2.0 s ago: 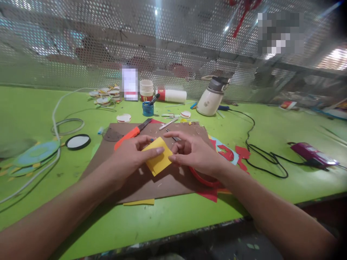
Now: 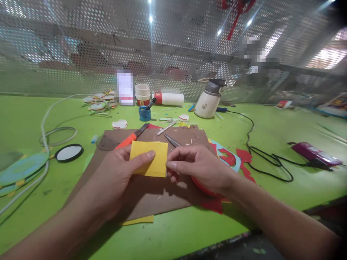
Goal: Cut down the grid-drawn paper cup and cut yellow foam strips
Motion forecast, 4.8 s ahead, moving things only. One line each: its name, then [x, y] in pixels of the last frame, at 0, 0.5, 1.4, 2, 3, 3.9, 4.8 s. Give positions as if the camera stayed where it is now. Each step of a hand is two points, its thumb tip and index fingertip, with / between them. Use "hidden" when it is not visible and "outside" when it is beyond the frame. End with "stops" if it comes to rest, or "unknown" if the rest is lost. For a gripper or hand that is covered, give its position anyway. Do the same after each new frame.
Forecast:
yellow foam sheet: [149, 159] [149, 159] [151, 161] [164, 194] [160, 175] [162, 176] [161, 173]
left hand: [161, 156]/[164, 153] [161, 157]/[164, 151] [162, 157]/[162, 151] [176, 191]/[173, 193] [177, 183]/[174, 183] [174, 188]/[174, 186] [177, 185]/[173, 186]
right hand: [165, 167]/[168, 170] [166, 165]/[169, 170] [171, 161]/[168, 156] [183, 199]/[176, 196] [174, 178]/[174, 179] [172, 179]/[157, 152] [169, 177]/[156, 154]

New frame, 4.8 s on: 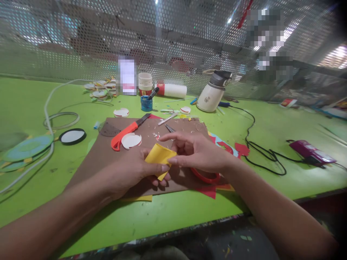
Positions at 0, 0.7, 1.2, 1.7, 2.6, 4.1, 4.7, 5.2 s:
yellow foam sheet: [160, 158] [160, 148] [162, 147] [162, 148] [160, 137] [142, 117] [127, 100] [143, 112]
red-handled scissors: [195, 171] [195, 171] [195, 171] [195, 171] [195, 171] [190, 151] [193, 151] [190, 157]
left hand: [176, 170]/[171, 171] [173, 159]/[166, 167] [174, 161]/[169, 167] [167, 164]/[162, 173] [167, 149]/[167, 146] [145, 124]/[144, 122] [129, 111]/[128, 109] [141, 123]/[143, 118]
right hand: [168, 162]/[157, 141] [168, 155]/[162, 141] [168, 155]/[161, 141] [168, 152]/[161, 144] [164, 147]/[163, 146] [204, 166]/[189, 145] [185, 163]/[181, 153] [182, 165]/[175, 159]

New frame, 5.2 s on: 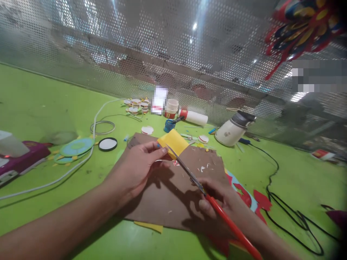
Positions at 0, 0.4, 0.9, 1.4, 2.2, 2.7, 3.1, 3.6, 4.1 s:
yellow foam sheet: [174, 143] [174, 145] [174, 145] [174, 145] [177, 149] [178, 150] [184, 150] stops
red-handled scissors: [205, 194] [206, 195] [206, 196] [206, 197] [206, 198] [206, 198] [206, 200] [217, 192] [222, 200]
left hand: [169, 150]/[173, 148] [170, 152]/[174, 148] [169, 152]/[173, 150] [170, 152]/[173, 154] [170, 156]/[174, 157] [172, 158]/[173, 160] [175, 163]/[177, 164] [173, 161]/[171, 162] [176, 161]/[176, 165]
right hand: [198, 202]/[190, 192] [197, 202]/[190, 194] [196, 201]/[191, 197] [196, 204]/[192, 196] [196, 203]/[193, 196] [195, 204]/[194, 202] [196, 204]/[194, 202] [205, 199]/[204, 184] [214, 213]/[209, 198]

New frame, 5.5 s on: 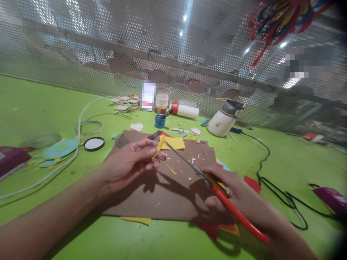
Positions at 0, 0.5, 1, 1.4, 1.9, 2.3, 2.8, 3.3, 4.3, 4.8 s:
red-handled scissors: [211, 186] [209, 189] [208, 188] [208, 190] [208, 189] [209, 189] [204, 188] [194, 194] stops
narrow yellow foam strip: [159, 147] [161, 153] [161, 153] [161, 153] [160, 156] [160, 157] [158, 151] [155, 149] stops
left hand: [158, 151]/[157, 147] [163, 153]/[162, 155] [162, 153]/[162, 155] [162, 153]/[162, 155] [162, 154]/[162, 157] [162, 155]/[161, 157] [161, 147]/[161, 149] [159, 145]/[161, 148] [159, 145]/[158, 150] [159, 145]/[158, 149]
right hand: [204, 198]/[195, 177] [197, 199]/[198, 192] [196, 197]/[196, 190] [195, 196]/[197, 193] [196, 197]/[201, 197] [197, 194]/[200, 194] [193, 196]/[195, 193] [186, 202]/[181, 194] [187, 201]/[181, 192] [184, 202]/[181, 192]

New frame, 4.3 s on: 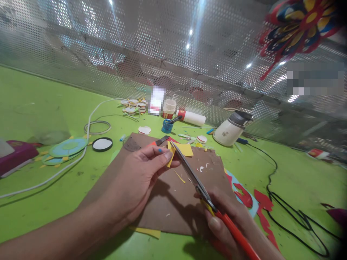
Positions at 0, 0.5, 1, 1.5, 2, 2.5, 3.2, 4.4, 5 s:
red-handled scissors: [212, 207] [211, 207] [212, 207] [212, 208] [212, 208] [212, 208] [213, 209] [219, 195] [216, 206]
narrow yellow foam strip: [171, 156] [171, 156] [171, 157] [172, 157] [172, 157] [171, 157] [172, 158] [174, 159] [196, 208]
left hand: [176, 151]/[176, 155] [177, 151]/[177, 155] [176, 152]/[174, 157] [176, 152]/[177, 156] [176, 152]/[176, 156] [174, 152]/[174, 157] [175, 152]/[176, 156] [179, 159]/[175, 163] [201, 213]/[198, 215]
right hand: [207, 215]/[193, 203] [203, 216]/[194, 203] [201, 216]/[194, 205] [201, 216]/[195, 205] [202, 215]/[193, 203] [201, 216]/[193, 203] [201, 215]/[193, 203] [205, 194]/[200, 188] [198, 213]/[196, 197]

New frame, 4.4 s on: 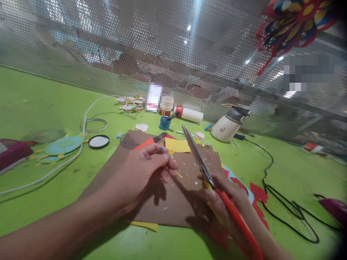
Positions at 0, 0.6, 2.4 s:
red-handled scissors: [214, 188] [211, 198] [198, 195]
narrow yellow foam strip: [170, 154] [192, 201] [156, 132]
left hand: [175, 154]/[171, 158] [196, 205]/[193, 207] [161, 132]/[159, 134]
right hand: [201, 188]/[196, 183] [194, 205]/[191, 190] [187, 209]/[182, 187]

